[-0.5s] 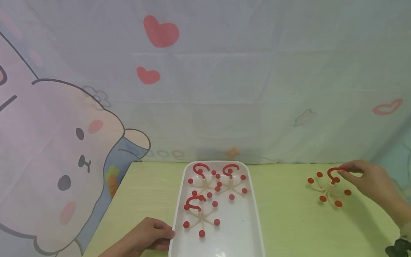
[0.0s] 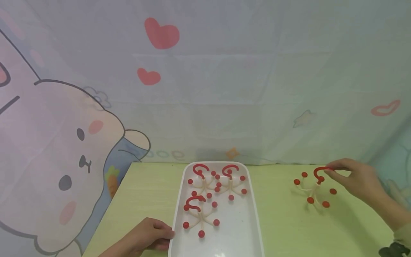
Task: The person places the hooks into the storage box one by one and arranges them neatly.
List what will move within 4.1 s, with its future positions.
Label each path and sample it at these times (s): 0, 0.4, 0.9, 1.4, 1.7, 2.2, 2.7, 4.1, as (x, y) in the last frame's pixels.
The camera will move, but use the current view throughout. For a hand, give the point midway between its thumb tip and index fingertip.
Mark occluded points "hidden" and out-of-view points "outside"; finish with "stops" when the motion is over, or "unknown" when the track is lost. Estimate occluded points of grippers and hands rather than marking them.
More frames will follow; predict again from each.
beige six-arm hanger with red hook and tips: (315, 189) (305, 186) (286, 186) (262, 192) (249, 197) (236, 203) (232, 208) (231, 215)
right hand: (317, 168) (308, 167) (289, 165) (264, 169) (251, 174) (235, 181) (232, 187) (228, 195)

